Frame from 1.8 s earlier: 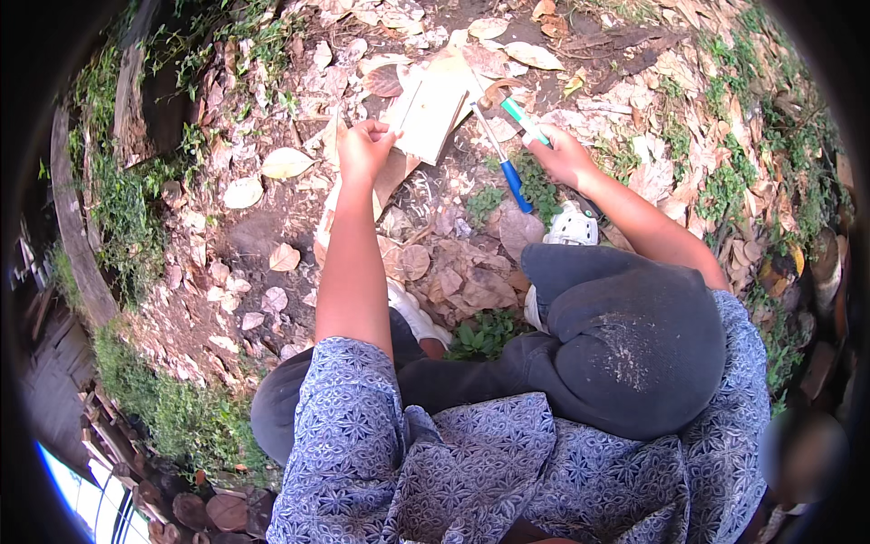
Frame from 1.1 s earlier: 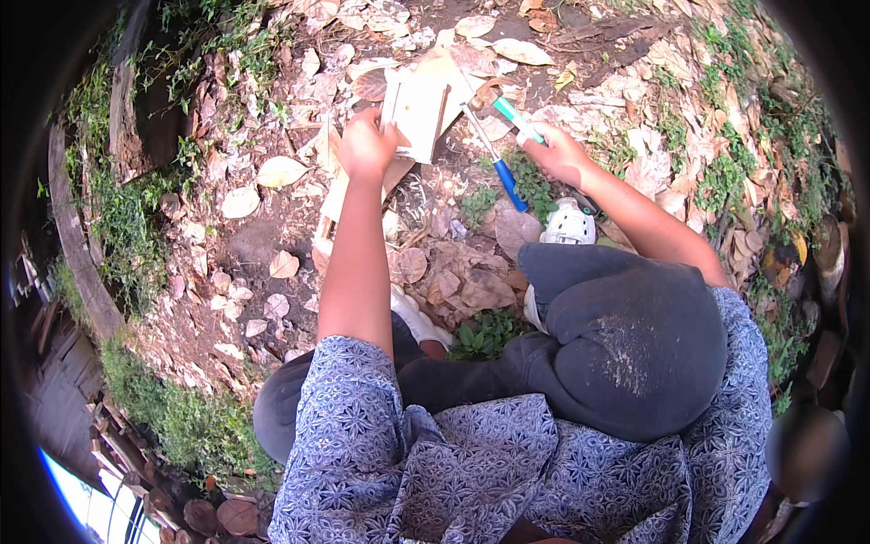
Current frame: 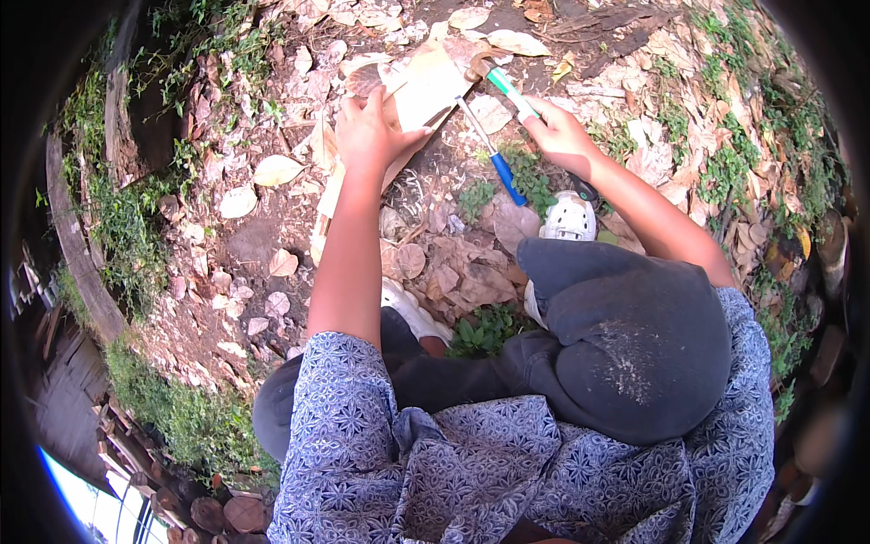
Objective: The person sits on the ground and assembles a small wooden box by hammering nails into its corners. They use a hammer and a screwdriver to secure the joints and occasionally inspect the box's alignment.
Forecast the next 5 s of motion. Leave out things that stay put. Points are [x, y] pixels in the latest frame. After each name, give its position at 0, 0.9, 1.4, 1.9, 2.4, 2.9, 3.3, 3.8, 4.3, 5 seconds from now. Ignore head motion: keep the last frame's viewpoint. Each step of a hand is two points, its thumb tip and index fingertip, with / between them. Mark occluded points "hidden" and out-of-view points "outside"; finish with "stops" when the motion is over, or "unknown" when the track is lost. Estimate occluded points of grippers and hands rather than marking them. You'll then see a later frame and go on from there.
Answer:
green-handled claw hammer: [519, 102] [443, 39] [459, 60] [470, 87] [467, 62] [464, 100] [480, 72] [486, 102] [489, 80] [521, 98]
right hand: [520, 117]/[509, 101] [455, 72]/[427, 25] [477, 90]/[451, 48] [485, 99]/[454, 64] [469, 92]/[456, 62] [469, 104]/[453, 80] [486, 88]/[468, 63] [490, 109]/[475, 82] [485, 108]/[469, 79] [513, 112]/[504, 95]

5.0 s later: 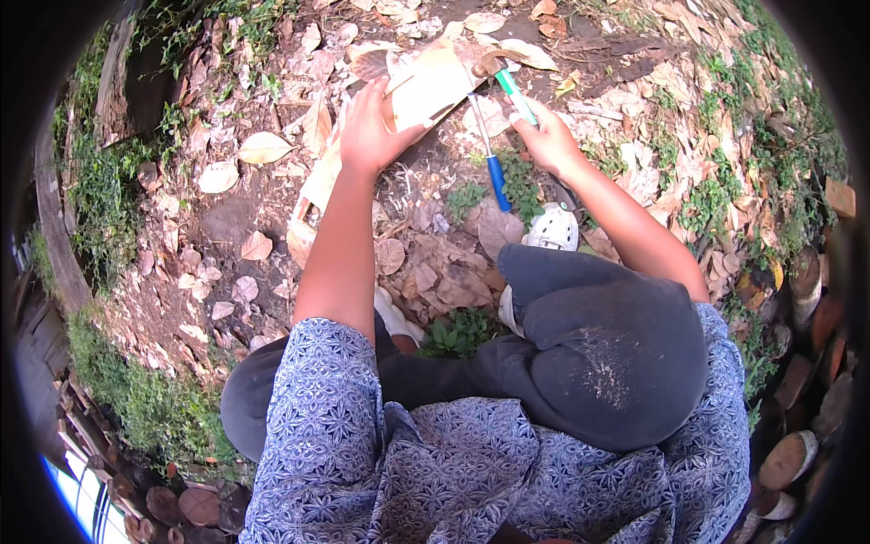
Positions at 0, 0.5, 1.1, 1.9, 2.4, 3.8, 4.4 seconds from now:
small wooden box: [424, 88] [405, 102] [403, 106] [387, 119] [408, 100] [392, 105] [396, 103]
green-handled claw hammer: [523, 107] [525, 105] [506, 127] [454, 124] [501, 99] [449, 114] [451, 108]
left hand: [411, 115]/[378, 79] [403, 149]/[383, 135] [397, 148]/[387, 141] [400, 149]/[388, 145] [395, 108]/[374, 91] [419, 146]/[366, 98] [419, 146]/[365, 97]
right hand: [514, 120]/[506, 102] [517, 119]/[509, 102] [497, 142]/[490, 121] [454, 145]/[437, 117] [497, 114]/[485, 89] [465, 120]/[441, 94] [458, 107]/[438, 80]

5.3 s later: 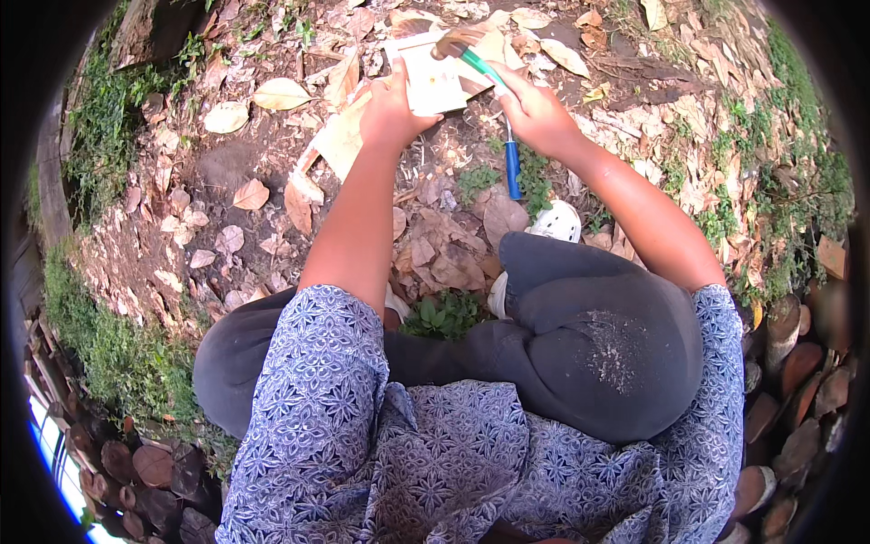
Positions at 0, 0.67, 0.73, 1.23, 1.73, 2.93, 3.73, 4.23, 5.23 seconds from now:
small wooden box: [426, 75] [425, 74] [425, 74] [451, 51] [436, 53] [428, 64] outside [124, 238] [133, 450]
green-handled claw hammer: [498, 82] [499, 90] [507, 84] [561, 70] [558, 76] [512, 97] [533, 161] [695, 105] [790, 439]
left hand: [435, 118]/[396, 59] [448, 119]/[391, 62] [460, 117]/[388, 67] [433, 84]/[427, 55] [415, 80]/[420, 56] [434, 105]/[432, 71] [265, 38]/outside [40, 357]/[71, 221] unknown
right hand: [499, 97]/[487, 71] [504, 101]/[493, 76] [507, 95]/[494, 71] [553, 77]/[547, 55] [550, 82]/[549, 52] [511, 110]/[500, 83] [528, 180]/[532, 154] [661, 120]/[671, 112] outside/[646, 340]

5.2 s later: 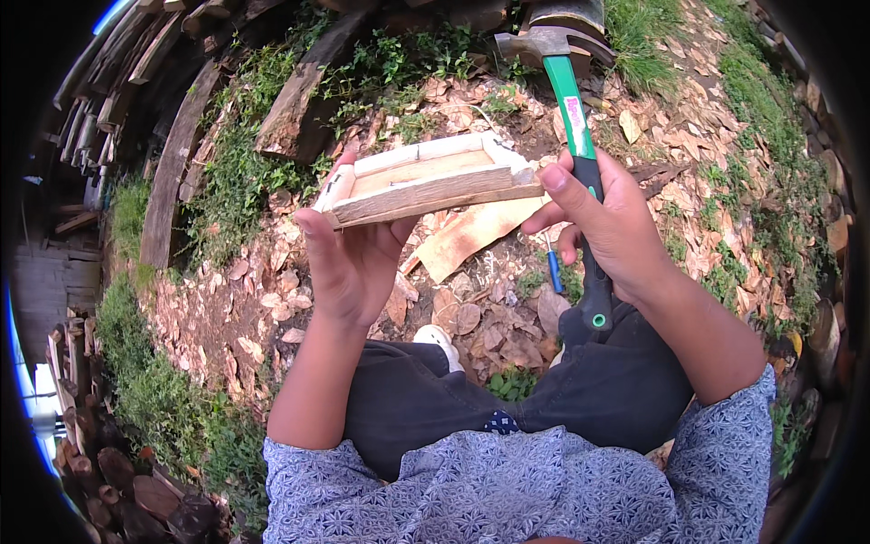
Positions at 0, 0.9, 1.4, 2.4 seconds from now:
small wooden box: [428, 178] [449, 186] stops
left hand: [285, 214]/[357, 151] [358, 208]/[374, 157] [404, 239]/[370, 164] [382, 205]/[352, 153]
right hand: [545, 165]/[552, 172] [562, 171]/[565, 174] [557, 177]/[562, 174] [546, 189]/[555, 178]

